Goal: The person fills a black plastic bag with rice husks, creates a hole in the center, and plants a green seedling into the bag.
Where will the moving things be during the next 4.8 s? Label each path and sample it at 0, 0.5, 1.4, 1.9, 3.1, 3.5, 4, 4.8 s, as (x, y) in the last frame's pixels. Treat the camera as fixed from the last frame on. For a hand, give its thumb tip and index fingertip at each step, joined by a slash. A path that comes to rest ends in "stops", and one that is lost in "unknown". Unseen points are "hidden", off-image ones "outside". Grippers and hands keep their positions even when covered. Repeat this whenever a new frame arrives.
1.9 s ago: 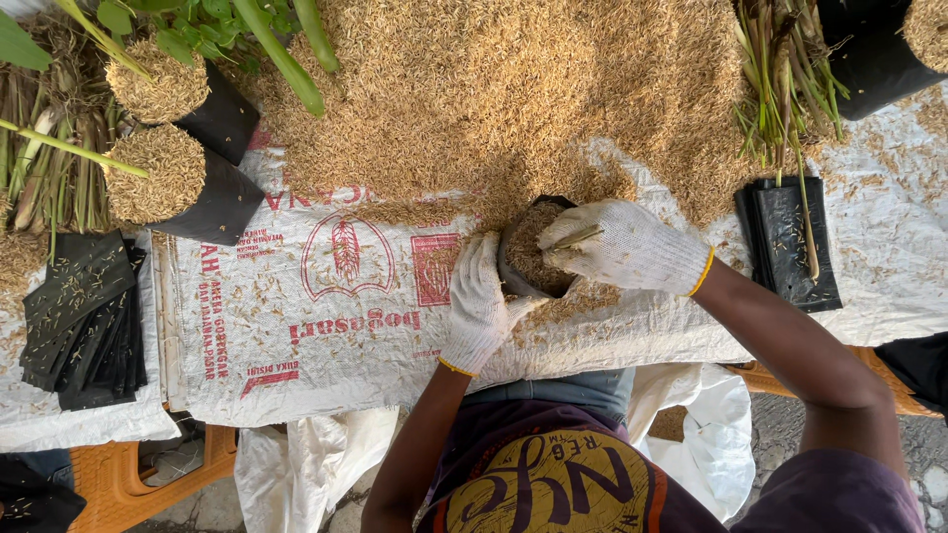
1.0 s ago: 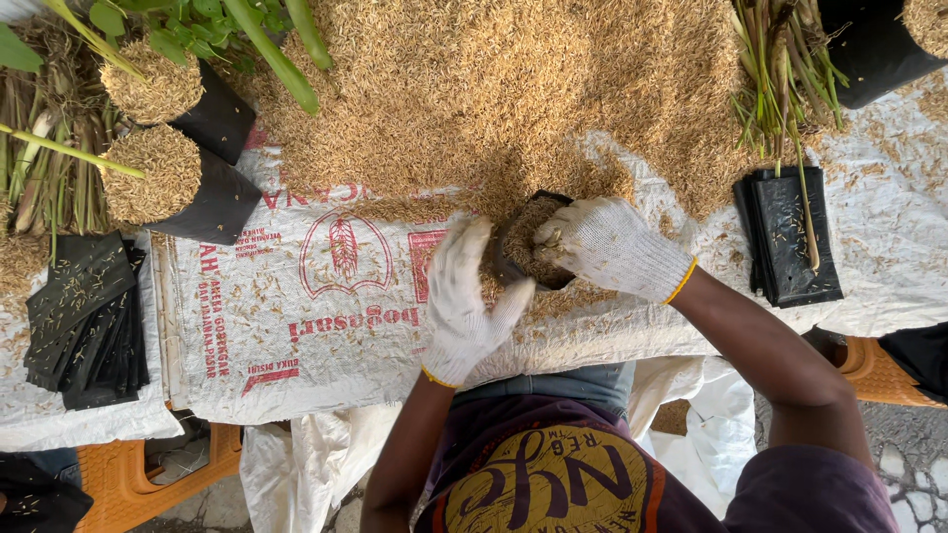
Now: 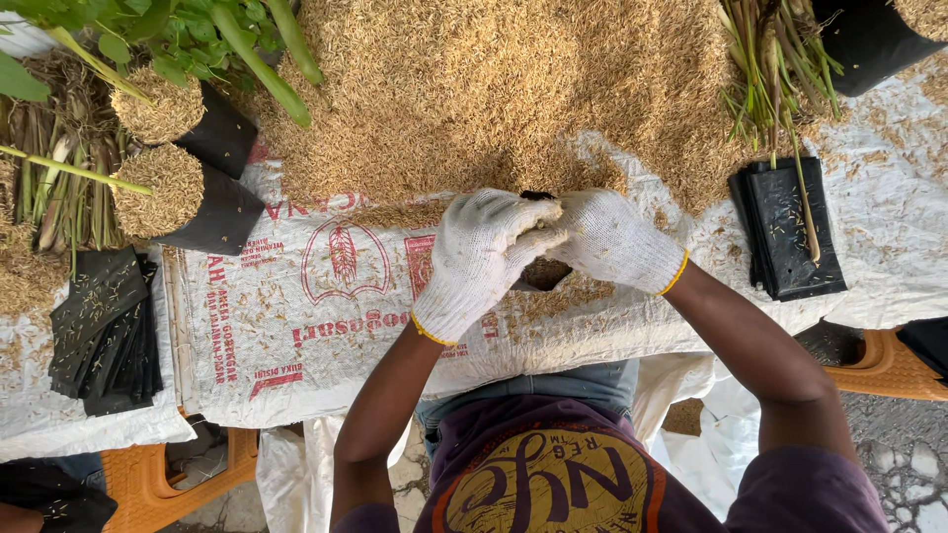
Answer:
left hand: (548, 231)/(551, 205) (561, 240)/(556, 218) (570, 255)/(555, 237) (568, 252)/(558, 235) (554, 241)/(562, 203) (566, 235)/(568, 198) (550, 235)/(555, 207) (538, 240)/(545, 214)
right hand: (537, 251)/(548, 228) (570, 218)/(577, 202) (561, 85)/(559, 50) (541, 12)/(535, 8) (580, 235)/(554, 163) (564, 214)/(557, 182) (573, 188)/(584, 134) (559, 241)/(540, 194)

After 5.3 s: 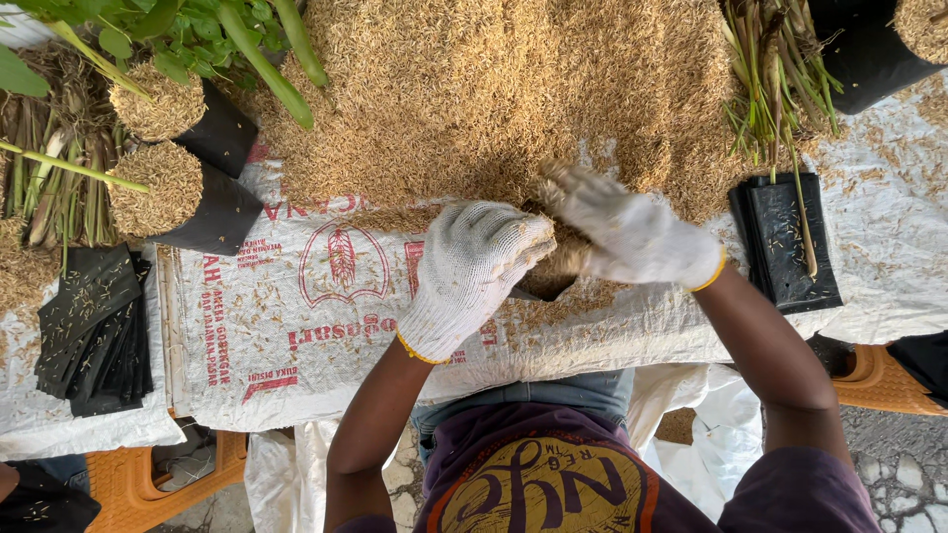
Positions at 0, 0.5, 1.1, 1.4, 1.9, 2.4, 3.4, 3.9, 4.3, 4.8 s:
right hand: (557, 270)/(541, 198) (541, 278)/(532, 219) (551, 287)/(559, 270) (554, 283)/(558, 272) (584, 274)/(601, 193) (565, 226)/(566, 201) (563, 261)/(533, 211) (593, 255)/(546, 207) (547, 275)/(533, 222) (537, 291)/(550, 276)

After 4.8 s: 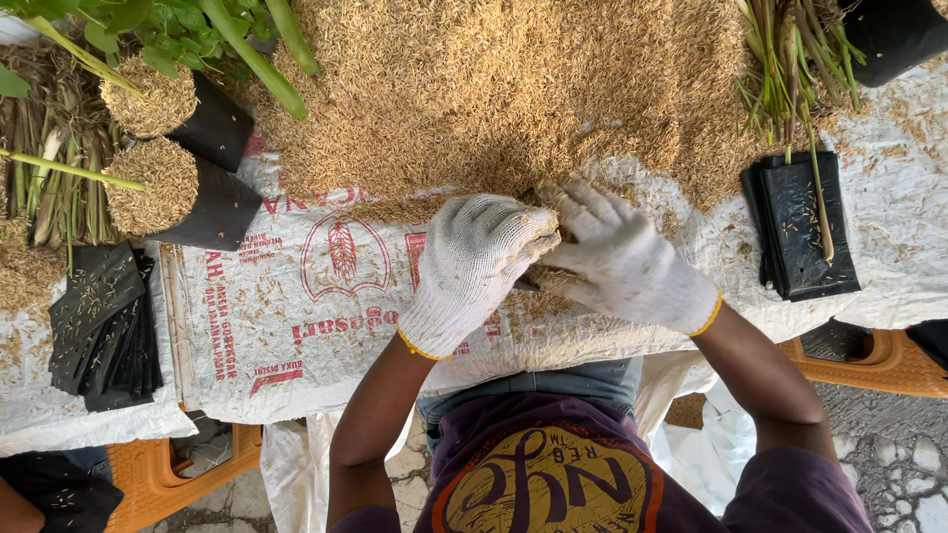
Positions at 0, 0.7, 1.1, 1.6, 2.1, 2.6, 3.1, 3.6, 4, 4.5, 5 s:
black plastic planting bag: (536, 271) (536, 271) (536, 271) (536, 271) (536, 271) (548, 243) (538, 244) (542, 244) stops
left hand: (547, 242)/(555, 216) (553, 244)/(557, 219) (558, 245)/(560, 215) (562, 248)/(555, 204) (533, 233)/(524, 192) (534, 213)/(517, 176) (536, 213)/(500, 193) (527, 203)/(510, 179) (453, 229)/(458, 200) (501, 253)/(517, 240) (504, 258)/(512, 248)
right hand: (540, 281)/(552, 266) (564, 289)/(555, 262) (563, 294)/(547, 271) (564, 263)/(566, 221) (587, 217)/(585, 201) (537, 216)/(526, 177) (525, 211)/(521, 188) (541, 208)/(537, 177) (620, 203)/(603, 195) (569, 227)/(575, 227) (578, 235)/(581, 229)

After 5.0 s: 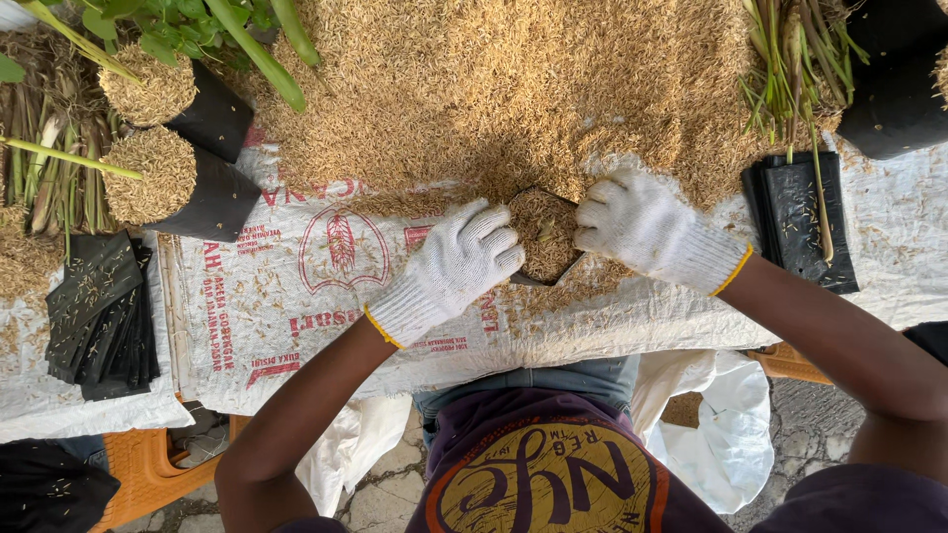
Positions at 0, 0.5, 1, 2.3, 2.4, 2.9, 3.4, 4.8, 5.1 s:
left hand: (502, 257)/(511, 247) (529, 260)/(525, 277) (526, 274)/(528, 285) (502, 275)/(503, 273) (514, 283)/(511, 264) (530, 301)/(527, 254) (529, 294)/(528, 250) (524, 256)/(511, 274) (520, 252)/(508, 271)
right hand: (577, 235)/(580, 229) (536, 285)/(555, 260) (544, 279)/(566, 267) (569, 253)/(583, 235) (557, 267)/(575, 231) (559, 301)/(543, 247) (541, 263)/(541, 245) (563, 259)/(581, 249) (574, 230)/(583, 241)

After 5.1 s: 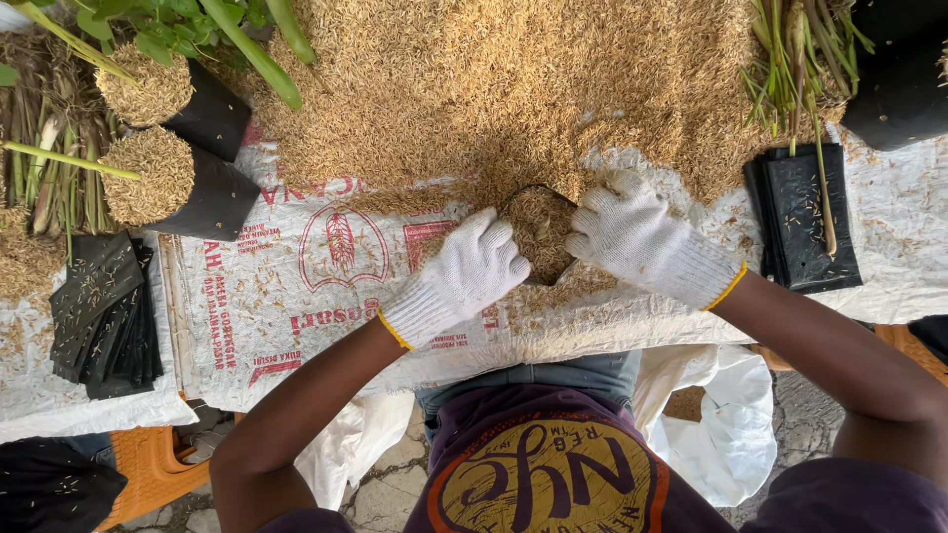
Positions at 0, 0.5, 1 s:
left hand: (520, 250)/(508, 269) (509, 259)/(498, 267) (521, 218)/(503, 179)
right hand: (574, 228)/(583, 239) (580, 237)/(592, 231) (563, 218)/(567, 180)

